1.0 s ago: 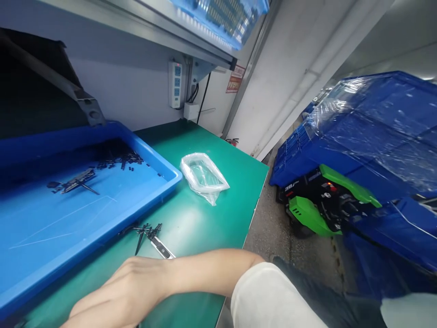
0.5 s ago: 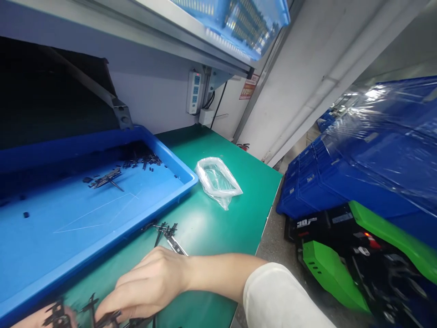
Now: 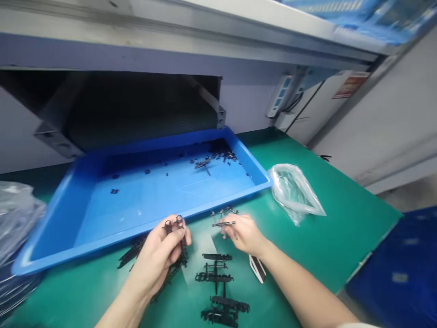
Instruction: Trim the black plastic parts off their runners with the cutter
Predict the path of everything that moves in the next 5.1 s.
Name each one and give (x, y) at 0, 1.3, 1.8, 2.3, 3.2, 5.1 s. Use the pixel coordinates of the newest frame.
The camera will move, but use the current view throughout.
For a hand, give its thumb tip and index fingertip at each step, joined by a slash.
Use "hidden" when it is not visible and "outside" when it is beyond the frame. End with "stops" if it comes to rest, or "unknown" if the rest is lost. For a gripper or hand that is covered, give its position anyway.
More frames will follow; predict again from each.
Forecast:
bunch of black plastic parts: (178, 244) hidden hidden (197, 247) (211, 251) (222, 280)
bunch of black plastic runners: (224, 224) hidden hidden (252, 244) (268, 259) (262, 271)
black plastic runner with parts: (215, 270) hidden hidden (226, 241) (239, 267) hidden
black plastic runner with parts: (224, 311) (224, 311) (224, 311) (224, 311) (224, 311) (259, 304)

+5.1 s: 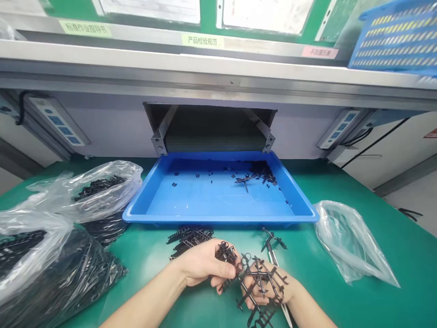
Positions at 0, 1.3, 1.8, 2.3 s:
bunch of black plastic parts: (226, 258) (233, 242) (258, 245) (235, 254)
bunch of black plastic runners: (265, 281) (292, 268) (341, 249) (272, 245)
left hand: (238, 276)/(235, 271) (247, 246)/(243, 241) (249, 237)/(259, 234) (237, 246)/(245, 239)
right hand: (249, 282)/(251, 294) (277, 236)/(265, 237) (326, 226)/(316, 238) (263, 242)/(249, 242)

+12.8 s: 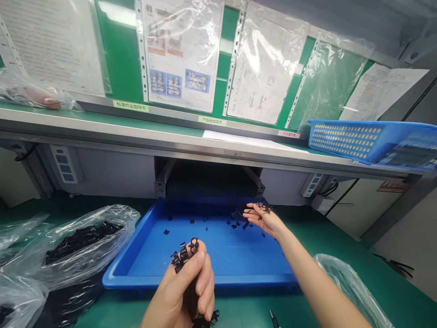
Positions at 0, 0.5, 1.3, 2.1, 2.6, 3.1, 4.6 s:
bunch of black plastic parts: (190, 278) (205, 311) hidden (212, 280) (216, 285) (220, 290) (227, 266)
bunch of black plastic runners: (262, 209) (304, 269) (286, 298) (304, 292) (301, 311) (299, 320) (276, 254)
left hand: (211, 248)/(200, 269) (238, 326)/(238, 305) unknown
right hand: (251, 204)/(246, 206) (289, 260)/(274, 271) (258, 288)/(236, 287) (270, 276)/(264, 282) (260, 299)/(251, 305) (268, 307)/(260, 323) (258, 255)/(256, 262)

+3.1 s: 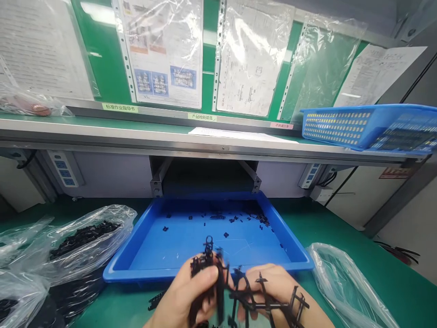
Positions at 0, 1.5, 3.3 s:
bunch of black plastic parts: (205, 278) (213, 256) outside
bunch of black plastic runners: (277, 303) (262, 244) (275, 246)
left hand: (214, 260)/(220, 278) (229, 252)/(222, 248) outside
right hand: (248, 293)/(240, 307) (244, 246)/(244, 253) (261, 243)/(260, 242)

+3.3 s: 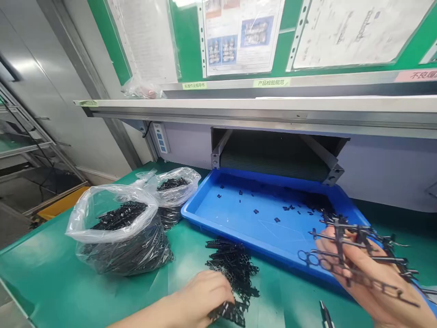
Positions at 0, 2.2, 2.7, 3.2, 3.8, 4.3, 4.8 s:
bunch of black plastic runners: (362, 251) hidden (77, 293) hidden hidden hidden hidden
left hand: (222, 307)/(235, 309) (257, 285)/(250, 271) unknown

